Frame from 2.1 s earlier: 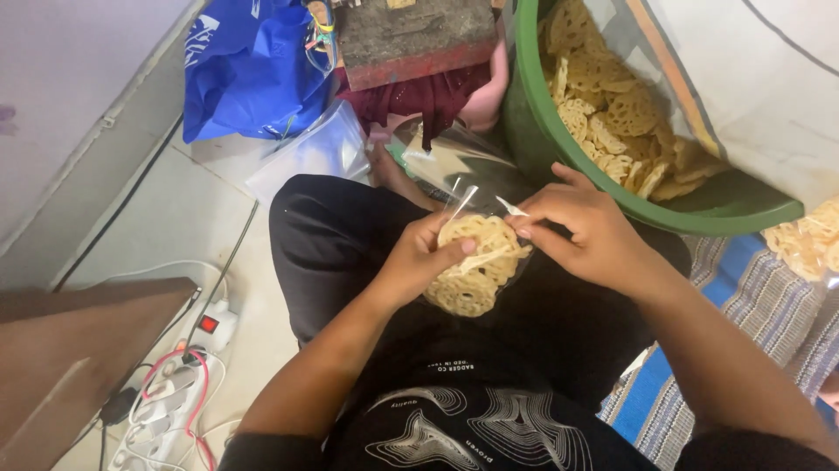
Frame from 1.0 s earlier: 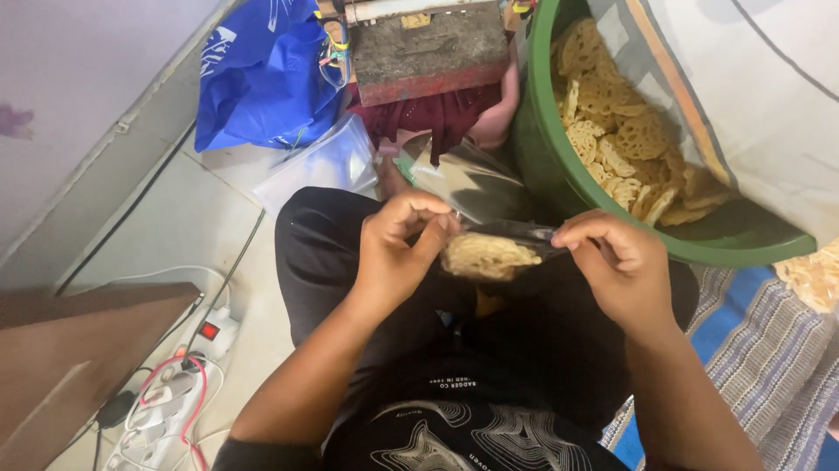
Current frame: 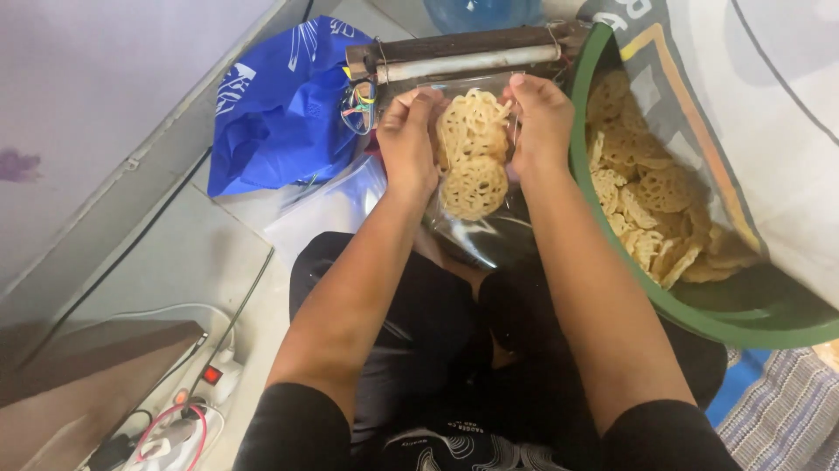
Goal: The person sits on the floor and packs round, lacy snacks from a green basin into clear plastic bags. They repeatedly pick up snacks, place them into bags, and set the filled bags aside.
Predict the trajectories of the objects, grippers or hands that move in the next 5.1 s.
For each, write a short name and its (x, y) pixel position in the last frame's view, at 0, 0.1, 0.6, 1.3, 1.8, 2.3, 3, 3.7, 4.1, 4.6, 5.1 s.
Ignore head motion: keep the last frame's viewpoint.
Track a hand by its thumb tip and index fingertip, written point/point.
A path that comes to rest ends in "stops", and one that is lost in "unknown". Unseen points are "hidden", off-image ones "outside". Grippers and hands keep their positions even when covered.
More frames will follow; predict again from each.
clear plastic bag filled with snacks: (473, 152) (472, 148) (471, 146) (508, 271) (524, 344) (530, 380) outside hidden hidden hidden hidden
white printed cover sheet: (750, 144) (750, 144) (750, 144) (750, 144) (750, 144) (750, 144) (750, 144) (762, 168) (770, 176) (767, 158) (777, 157)
left hand: (431, 95)/(431, 95) (427, 90)/(429, 89) (426, 87)/(427, 89) (497, 237)/(500, 235) (440, 312)/(446, 309) (521, 460)/(503, 297) (468, 368)/(457, 276) (379, 258)/(366, 232) (361, 240)/(350, 226) (353, 221)/(349, 210) (361, 213)/(354, 204)
right hand: (515, 77)/(516, 87) (514, 74)/(514, 83) (512, 71)/(514, 79) (520, 242)/(508, 230) (619, 360)/(605, 316) (514, 417)/(505, 384) outside (829, 312)/(822, 312) (785, 277)/(802, 260) (637, 41)/(639, 30) (619, 84)/(603, 93)

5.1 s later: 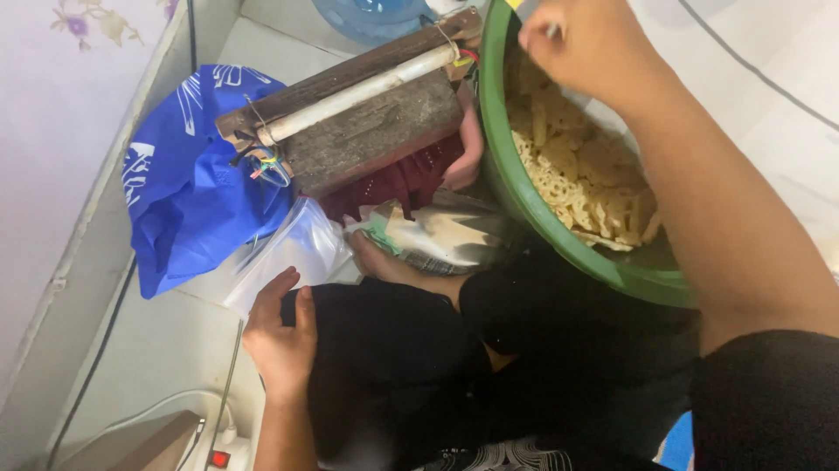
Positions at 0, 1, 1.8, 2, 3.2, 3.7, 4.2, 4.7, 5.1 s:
clear plastic bag: hidden hidden (457, 296) (460, 350) (495, 424) (497, 407) (488, 345) (426, 451) (457, 461)
round lacy snack: hidden hidden (612, 133) (581, 382) outside (526, 372) (573, 276) (507, 371) (509, 461)
white printed cover sheet: (734, 85) (725, 111) stops
left hand: (301, 287)/(293, 276) (466, 248)/(442, 222) (428, 302)/(435, 278) (419, 359)/(433, 337) (464, 420)/(473, 390) (404, 397)/(461, 335) (426, 361)/(411, 330) (398, 414)/(405, 416) (427, 405)/(438, 417)
right hand: (537, 66)/(524, 78) (571, 187)/(570, 184) (639, 159)/(637, 100) (624, 377)/(598, 339) outside (569, 389)/(544, 344) (600, 308)/(597, 254) (549, 388)/(560, 335) outside/(565, 460)

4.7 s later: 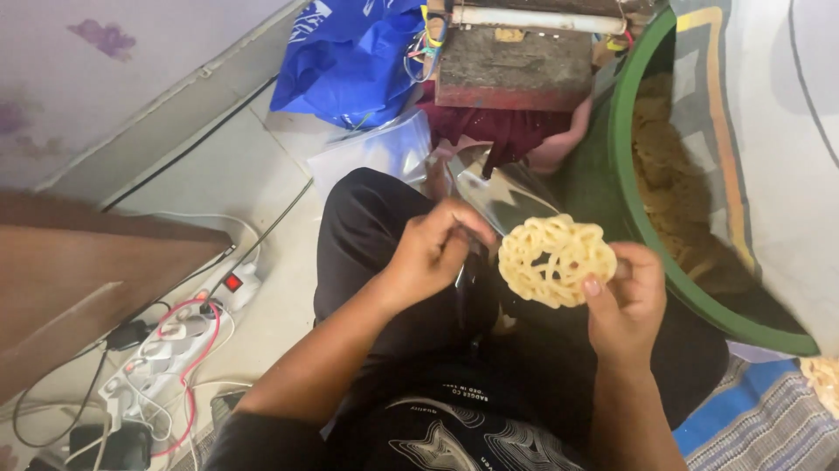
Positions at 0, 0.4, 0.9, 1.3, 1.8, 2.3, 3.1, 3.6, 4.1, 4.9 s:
clear plastic bag: (478, 268) (494, 293) (518, 311) (522, 307) (528, 309) (547, 272) (513, 189) (523, 174) (535, 179) (519, 211)
round lacy snack: (556, 260) (546, 295) (547, 290) (555, 281) (532, 306) (544, 274) (510, 200) (522, 181) (531, 186) hidden
round lacy snack: hidden hidden hidden hidden hidden hidden hidden hidden (688, 85) (513, 218)
left hand: (468, 235)/(481, 227) (489, 245)/(502, 245) (516, 281)/(537, 266) (527, 282)/(546, 253) (533, 288)/(565, 254) (526, 282)/(543, 253) (496, 209)/(508, 186) (515, 188)/(516, 163) (519, 200)/(534, 172) (511, 215)/(525, 197)
right hand: (588, 281)/(616, 246) (573, 322)/(599, 300) (542, 289)/(543, 273) (553, 294)/(564, 277) (530, 315)/(542, 277) (600, 268)/(592, 252) (642, 201)/(646, 209) (619, 206)/(629, 201) (690, 97)/(732, 41) (587, 150)/(581, 146)

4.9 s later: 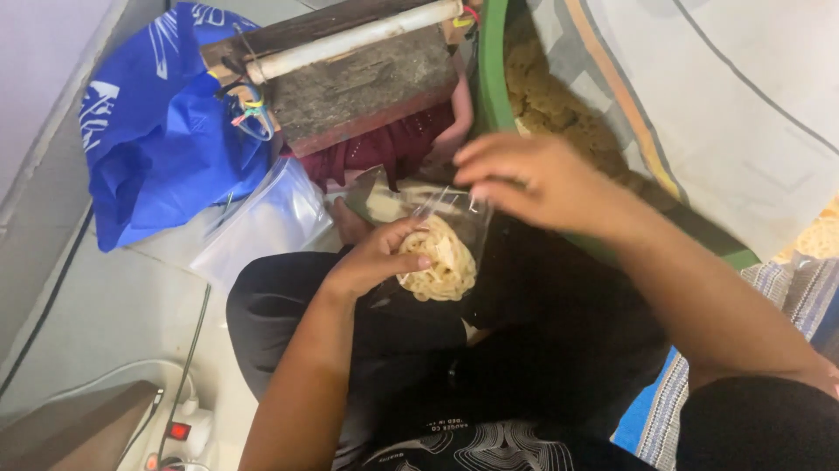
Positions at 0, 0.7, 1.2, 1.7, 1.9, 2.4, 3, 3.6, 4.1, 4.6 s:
clear plastic bag: (439, 249) (428, 224) (434, 220) (429, 223) (444, 215) (479, 317) (497, 400) (491, 373) (481, 372) (493, 397)
round lacy snack: (437, 259) (428, 238) (436, 232) (430, 235) (440, 230) (474, 324) (486, 411) (477, 390) (479, 390) hidden
round lacy snack: hidden hidden hidden (556, 96) (575, 65) (526, 234) (541, 293) (526, 308) (490, 329) (501, 385)
left hand: (432, 261)/(439, 227) (417, 231)/(420, 203) (422, 219)/(424, 187) (419, 228)/(414, 202) (442, 230)/(430, 186) (480, 318)/(465, 249) (505, 418)/(486, 316) (493, 375)/(475, 314) (467, 336)/(470, 294) (476, 339)/(497, 305)
right hand: (478, 181)/(471, 176) (533, 146)/(544, 130) (558, 118)/(548, 109) (568, 80)/(565, 57) (592, 53)/(589, 27) (543, 216)/(532, 185) (557, 287)/(563, 263) (542, 296)/(546, 279) (519, 341)/(515, 320) (534, 349)/(543, 348)

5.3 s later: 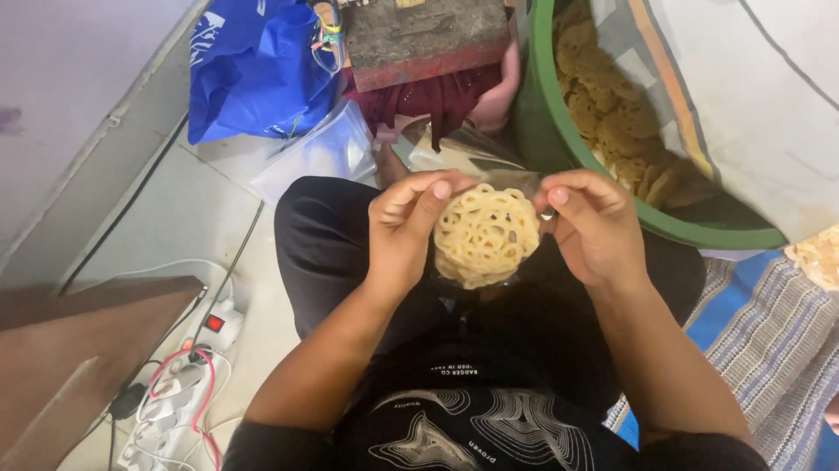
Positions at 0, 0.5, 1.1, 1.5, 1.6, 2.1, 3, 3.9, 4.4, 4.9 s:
clear plastic bag: (485, 232) (476, 228) (473, 171) (447, 66) (442, 61) (440, 58) (489, 218) (569, 399) hidden hidden
round lacy snack: (486, 228) (475, 228) (472, 166) (449, 55) (442, 46) (440, 42) (489, 216) (569, 399) hidden hidden
left hand: (452, 182)/(470, 172) (448, 188)/(444, 190) (431, 163)/(439, 154) (399, 13)/(402, 21) (394, 1)/(393, 6) outside/(389, 8) (456, 176)/(462, 179) (563, 449)/(582, 395) (490, 200)/(493, 169) (464, 187)/(459, 160)
right hand: (556, 192)/(548, 186) (551, 197)/(563, 197) (521, 178)/(519, 170) outside outside outside (528, 183)/(511, 178) (579, 356)/(546, 315) outside (736, 177)/(741, 148)

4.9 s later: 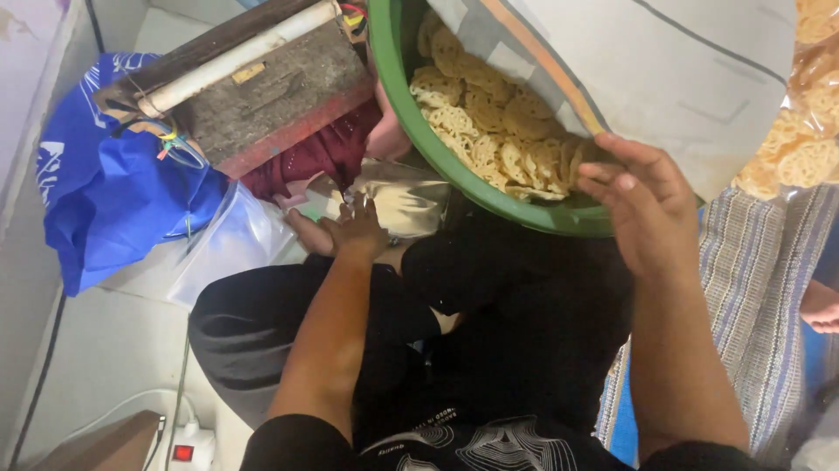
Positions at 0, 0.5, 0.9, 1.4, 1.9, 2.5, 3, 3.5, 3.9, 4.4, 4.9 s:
clear plastic bag: (400, 209) (406, 229) (449, 267) (454, 256) (380, 258) (429, 239) (368, 326) (382, 374) (421, 352) (433, 318) (422, 271)
round lacy snack: hidden hidden hidden (483, 147) (471, 129) (480, 244) (499, 238) (481, 299) (447, 306) (418, 289) (417, 298)
left hand: (380, 228)/(367, 200) (352, 219)/(365, 209) (429, 265)/(432, 240) (411, 234)/(419, 216) (361, 230)/(365, 210) (367, 307)/(369, 292) (315, 316)/(318, 284) (327, 328)/(355, 337) (387, 305)/(404, 297) (414, 299)/(425, 270) (400, 294)/(405, 276)
right hand: (612, 174)/(610, 141) (510, 183)/(518, 153) (478, 182)/(487, 143) (478, 140)/(460, 119) (474, 100)/(466, 103) (516, 217)/(513, 198) (548, 232)/(550, 215) (520, 303)/(531, 274) (472, 317)/(496, 309) (435, 307)/(436, 301) (435, 231)/(425, 216)

